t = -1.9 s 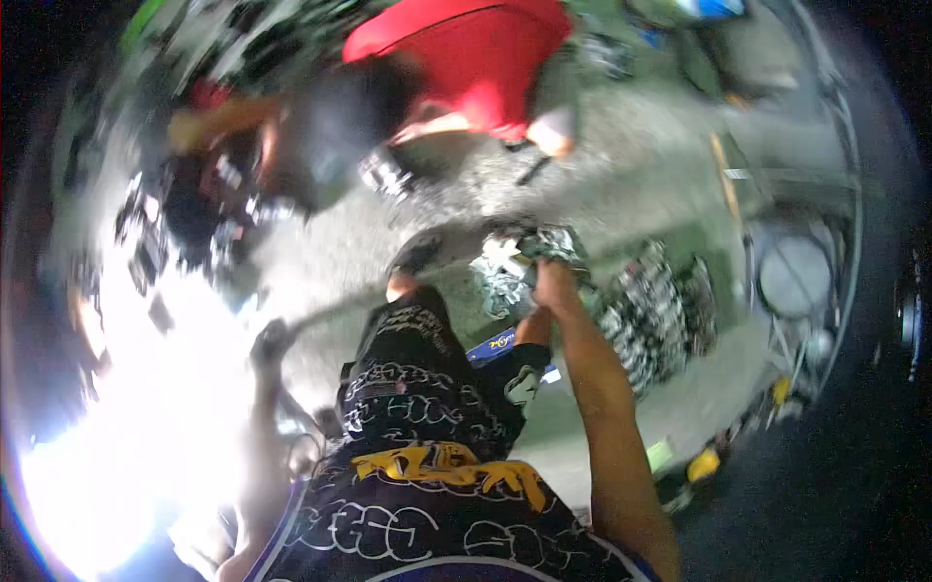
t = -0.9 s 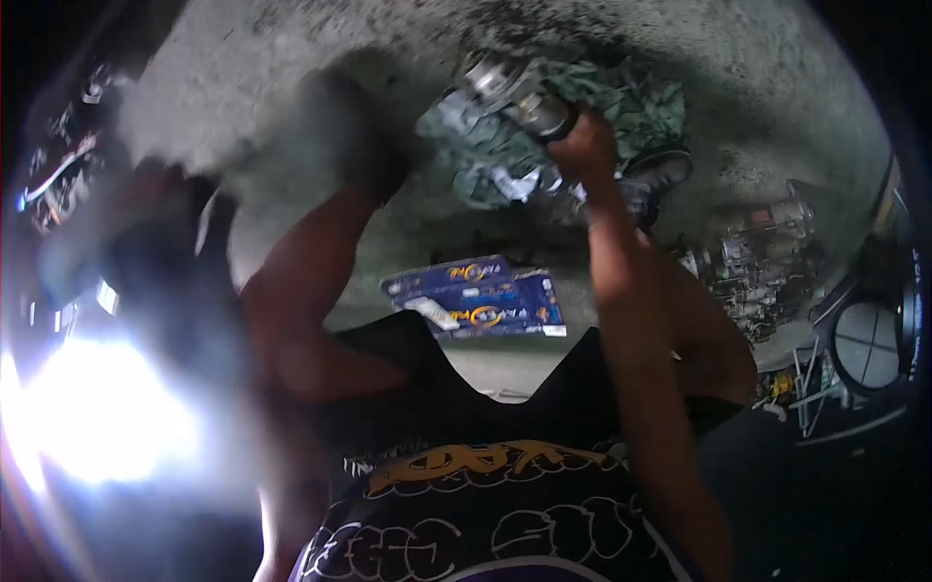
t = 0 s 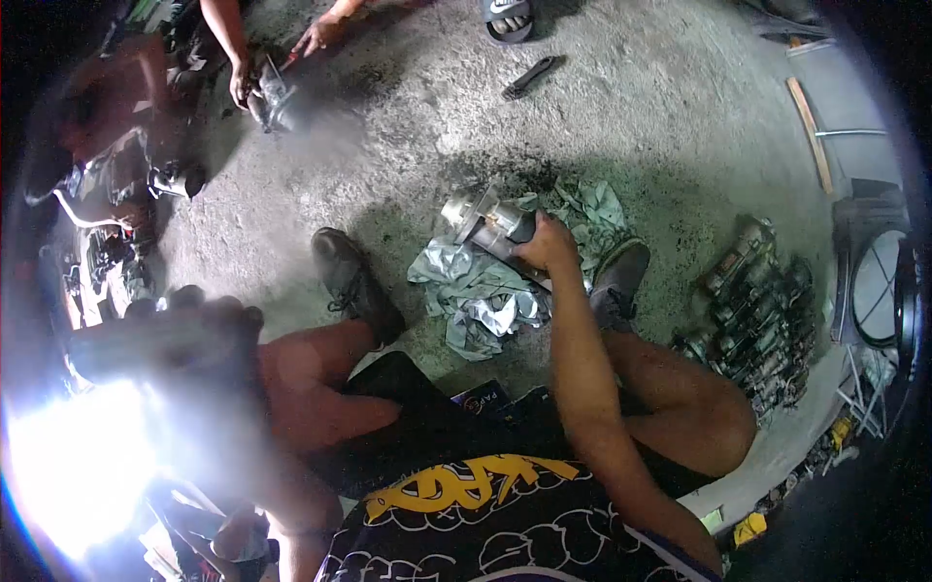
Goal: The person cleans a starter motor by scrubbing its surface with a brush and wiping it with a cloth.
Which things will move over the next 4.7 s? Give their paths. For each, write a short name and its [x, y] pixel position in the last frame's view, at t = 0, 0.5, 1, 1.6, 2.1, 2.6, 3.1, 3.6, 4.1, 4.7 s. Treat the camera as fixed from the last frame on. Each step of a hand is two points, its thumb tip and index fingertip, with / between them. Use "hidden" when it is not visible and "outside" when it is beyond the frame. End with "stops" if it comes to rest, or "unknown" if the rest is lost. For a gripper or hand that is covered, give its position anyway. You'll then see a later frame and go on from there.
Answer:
silver and black starter motor: [502, 233] [514, 237] [483, 254] [483, 254] [483, 254] [483, 254] [483, 254] [502, 248] [481, 258] [485, 289]
silver box vape: [153, 345] [168, 334] [175, 376] hidden hidden [248, 468] [237, 471] [123, 410] [132, 350] hidden
left hand: [201, 337]/[154, 319] [221, 333]/[187, 307] [187, 410]/[178, 360] [491, 493]/[500, 450] [251, 524]/[234, 488] [253, 474]/[251, 465] [240, 477]/[230, 464] [151, 475]/[134, 443] [183, 414]/[163, 375] [197, 413]/[176, 379]
right hand: [513, 251]/[538, 218] [513, 199]/[540, 194] [593, 198]/[606, 185] [705, 414]/[725, 381] [583, 369]/[596, 349] [617, 204]/[642, 180] [645, 205]/[661, 174] [515, 251]/[539, 207] [505, 291]/[518, 247] [509, 315]/[525, 283]

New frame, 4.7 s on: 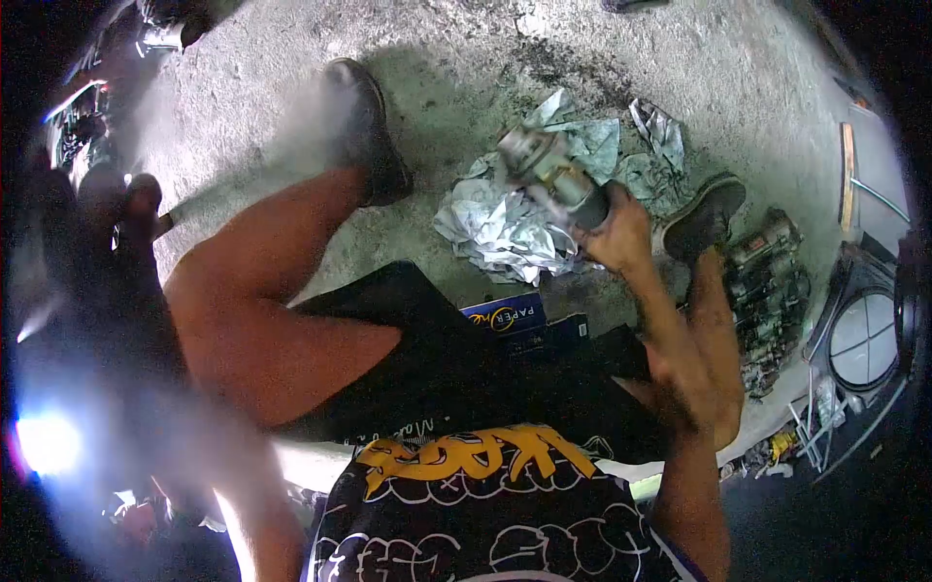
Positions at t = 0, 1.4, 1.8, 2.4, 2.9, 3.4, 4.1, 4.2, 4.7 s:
silver and black starter motor: [562, 185] [613, 143] stops
silver box vape: hidden [28, 276] [36, 248] hidden hidden hidden hidden hidden hidden
bundle of pale green rags: [521, 218] [533, 219] [538, 217] [541, 210] [547, 210] [557, 209] [552, 207] [548, 206] [556, 206]
long flat dark file: hidden hidden [479, 198] [498, 186] [527, 185] [557, 184] [593, 219] [545, 207] [528, 235]
left hand: [137, 324]/[106, 253] [102, 382]/[67, 305] [81, 373]/[49, 297] unknown
right hand: [581, 222]/[607, 191] [571, 263]/[567, 243] [482, 195]/[511, 165] [498, 200]/[504, 182] [547, 221]/[553, 188] [539, 254]/[552, 250] [588, 241]/[598, 226] [546, 245]/[560, 236] [521, 252]/[533, 246]

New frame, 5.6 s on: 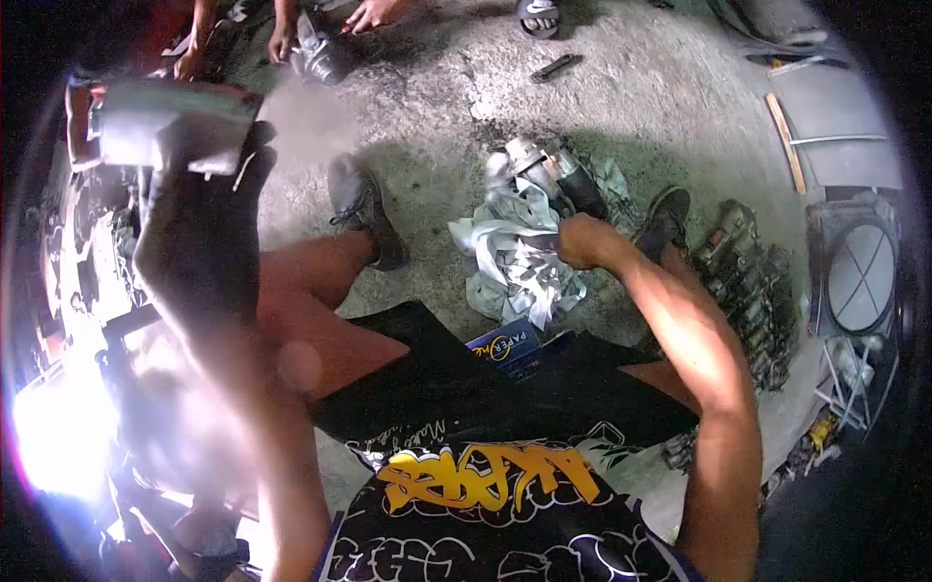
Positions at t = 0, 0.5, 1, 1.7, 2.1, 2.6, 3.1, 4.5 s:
silver box vape: [176, 127] [189, 127] [198, 109] hidden [163, 71] [198, 39] hidden hidden
bundle of pale green rags: [521, 252] [537, 256] [537, 256] [537, 256] [537, 256] [537, 256] [528, 265] outside
long flat dark file: [536, 242] [521, 232] [538, 178] [505, 238] [517, 222] [615, 194] [467, 272] [685, 156]
left hand: [222, 180]/[217, 150] [252, 181]/[235, 149] [257, 152]/[218, 122] unknown
right hand: [552, 248]/[563, 247] [569, 234]/[578, 228] [576, 195]/[575, 224] [497, 255]/[504, 269] [517, 254]/[530, 247] [620, 249]/[630, 232] [494, 299]/[497, 285] [711, 196]/[709, 167]

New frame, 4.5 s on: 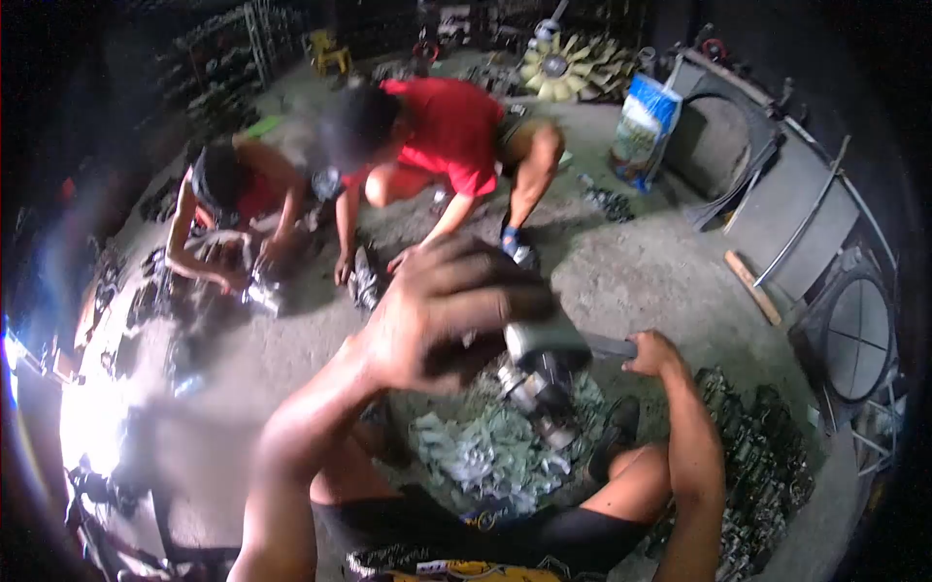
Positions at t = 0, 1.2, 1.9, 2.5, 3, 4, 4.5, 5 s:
silver box vape: [536, 332] [527, 486] [575, 482] [599, 474] [606, 470] [614, 471] stops
long flat dark file: [604, 346] [600, 364] hidden hidden hidden [583, 372] [602, 366] hidden
left hand: [498, 337]/[536, 304] [502, 486]/[547, 488] [586, 495]/[616, 490] [611, 482]/[645, 476] [590, 469]/[625, 466] [606, 457]/[643, 440] [604, 468]/[641, 454] [596, 452]/[631, 441]
right hand: [628, 367]/[626, 347] [618, 375]/[619, 365] [612, 384]/[615, 371] [611, 381]/[612, 370] [609, 384]/[613, 373] stops

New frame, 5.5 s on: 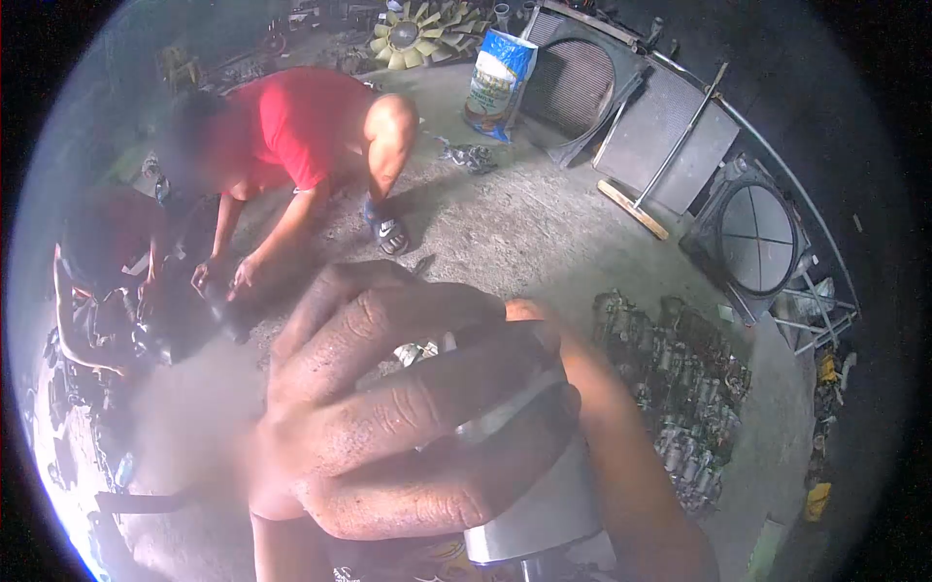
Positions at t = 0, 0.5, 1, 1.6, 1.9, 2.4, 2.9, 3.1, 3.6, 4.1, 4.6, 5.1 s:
silver box vape: [527, 458] [529, 469] [496, 545] outside outside outside outside outside outside outside outside outside
left hand: [512, 423]/[545, 408] [503, 425]/[545, 411] [438, 453]/[453, 444] [363, 555]/[370, 551] [349, 558]/[349, 559] outside outside [336, 574]/outside [336, 573]/outside outside outside unknown
right hand: [515, 354]/[513, 336] [509, 339]/[509, 321] [514, 328]/[510, 319] [513, 325]/[502, 308] [512, 329]/[501, 310] [506, 335]/[495, 310] [507, 337]/[495, 314] [506, 339]/[494, 317] [503, 325]/[493, 316] [511, 330]/[500, 313] [516, 325]/[506, 309] [521, 307]/[518, 299]

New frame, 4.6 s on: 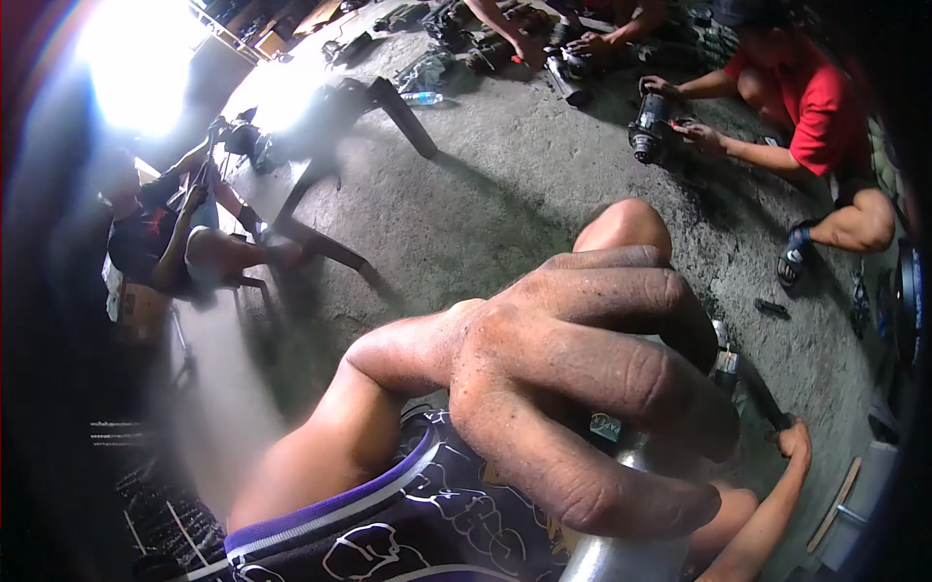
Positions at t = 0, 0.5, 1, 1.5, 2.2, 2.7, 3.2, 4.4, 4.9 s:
silver and black starter motor: [725, 367] [725, 367] [725, 367] [725, 367] [725, 367] [725, 367] [725, 367] [725, 367] [704, 384]
silver box vape: [641, 502] [382, 340] [269, 204] [278, 197] hidden hidden hidden hidden hidden
long flat dark file: [762, 396] [772, 407] [776, 419] [774, 423] [791, 421] [768, 439] [765, 439] [833, 476] [825, 460]
left hand: [703, 467]/[684, 490] [424, 295]/[381, 271] [279, 195]/[273, 191] [263, 222]/[257, 219] [536, 138]/[541, 122] [706, 287]/[720, 283] [727, 298]/[740, 291] [735, 309]/[750, 310] [716, 392]/[721, 396]
right hand: [774, 439]/[784, 423] [785, 436]/[788, 429] [786, 454]/[793, 445] [782, 465]/[792, 453] [790, 461]/[804, 442] [765, 477]/[779, 459] [766, 477]/[776, 460] [822, 471]/[837, 470] [802, 492]/[818, 487]

